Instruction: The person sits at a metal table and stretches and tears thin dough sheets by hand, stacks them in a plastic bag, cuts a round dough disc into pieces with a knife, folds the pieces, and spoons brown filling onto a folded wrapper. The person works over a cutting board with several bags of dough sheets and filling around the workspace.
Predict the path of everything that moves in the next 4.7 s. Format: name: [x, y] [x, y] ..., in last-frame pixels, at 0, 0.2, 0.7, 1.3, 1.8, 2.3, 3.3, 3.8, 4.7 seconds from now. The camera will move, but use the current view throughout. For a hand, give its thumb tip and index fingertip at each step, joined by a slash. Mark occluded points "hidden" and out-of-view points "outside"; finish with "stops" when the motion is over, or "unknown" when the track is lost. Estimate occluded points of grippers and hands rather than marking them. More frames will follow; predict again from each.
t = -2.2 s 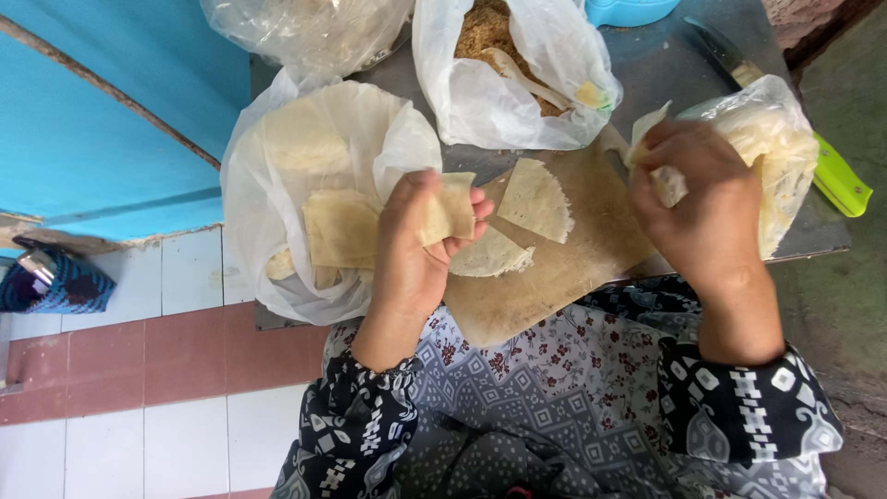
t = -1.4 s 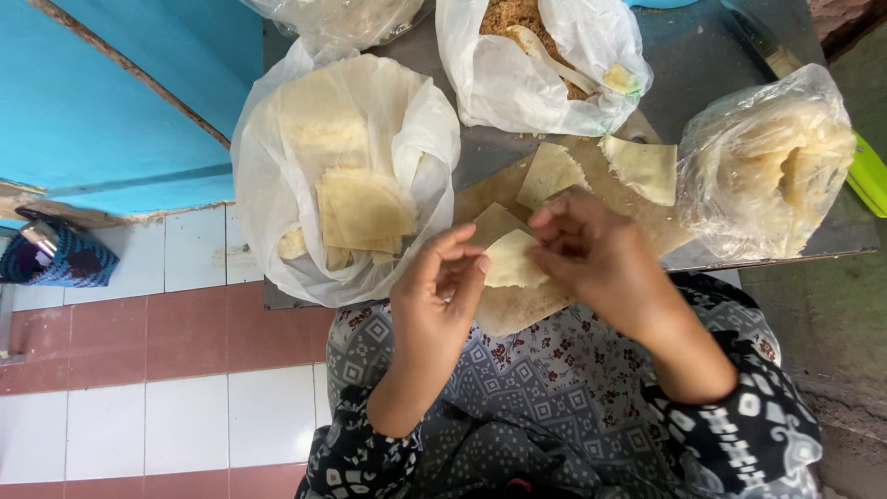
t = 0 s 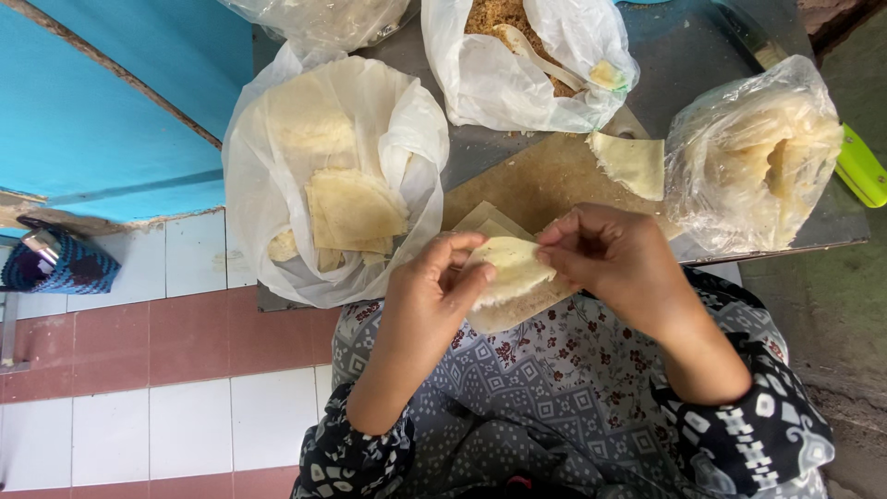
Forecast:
wedge-shaped dough piece: [509, 268] [499, 258] [493, 258] [493, 258] [493, 258] [493, 258] hidden hidden hidden
wedge-shaped dough wrapper: [631, 164] [631, 164] [618, 149] [535, 278] [503, 312] [554, 253] [497, 262] stops
thin peeled dough layer: hidden hidden hidden hidden hidden [381, 251] [356, 218] stops
left hand: [495, 267]/[487, 237] [476, 259]/[467, 228] [474, 265]/[472, 255] [524, 265]/[541, 241] [498, 292]/[507, 268] [358, 238]/[365, 227] [460, 237]/[458, 220] [488, 281]/[482, 262] [476, 299]/[486, 265]
right hand: [544, 257]/[542, 248] [537, 266]/[541, 258] [610, 199]/[623, 179] [552, 269]/[540, 254] [538, 267]/[526, 270] [602, 230]/[600, 228] [545, 254]/[543, 240] [609, 145]/[609, 140] [535, 286]/[542, 262]

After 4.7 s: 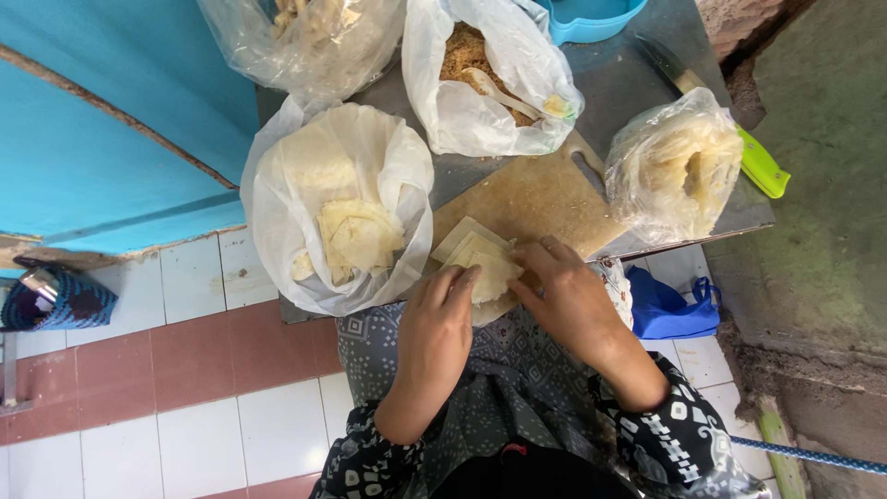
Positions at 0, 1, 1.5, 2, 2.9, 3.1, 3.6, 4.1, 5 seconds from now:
left hand: [466, 298]/[472, 268] [498, 311]/[476, 261] [501, 312]/[476, 261] [506, 325]/[482, 277] stops
right hand: [514, 283]/[518, 263] [693, 212]/[674, 200] [750, 192]/[738, 184] [524, 270]/[478, 256] [538, 262]/[462, 247] [520, 243]/[455, 227] [533, 292]/[471, 265] [553, 267]/[481, 252] [565, 289]/[491, 259]

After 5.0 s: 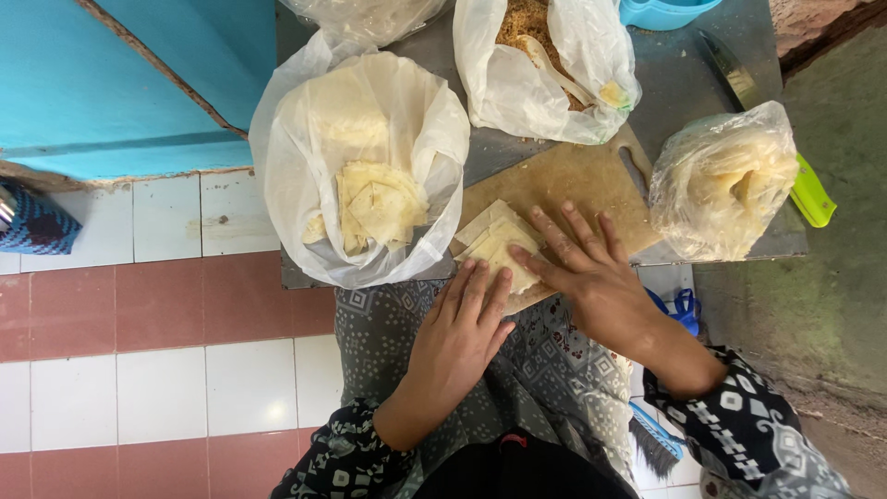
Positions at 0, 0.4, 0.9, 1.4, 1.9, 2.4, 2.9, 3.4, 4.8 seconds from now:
white plastic spoon: [553, 69] [553, 69] [553, 69] [544, 61] [570, 75] [591, 96] [551, 267] [544, 272] [602, 211]
white plastic bag of brown filling: [543, 62] [543, 62] [543, 62] [545, 28] [552, 36] [549, 85] stops
left hand: [513, 325]/[506, 270] [513, 327]/[505, 272] [503, 319]/[491, 273] [529, 117]/[550, 77] [506, 164]/[516, 138] [477, 282]/[457, 274] [481, 277]/[468, 281] [484, 279]/[472, 277] [495, 282]/[476, 266]
right hand: [582, 290]/[511, 248] [576, 268]/[496, 241] [605, 111]/[618, 50] [579, 80]/[588, 11] [608, 72]/outside [642, 106]/[703, 31] [607, 278]/[648, 213] [596, 297]/[605, 277] [547, 271]/[584, 208]

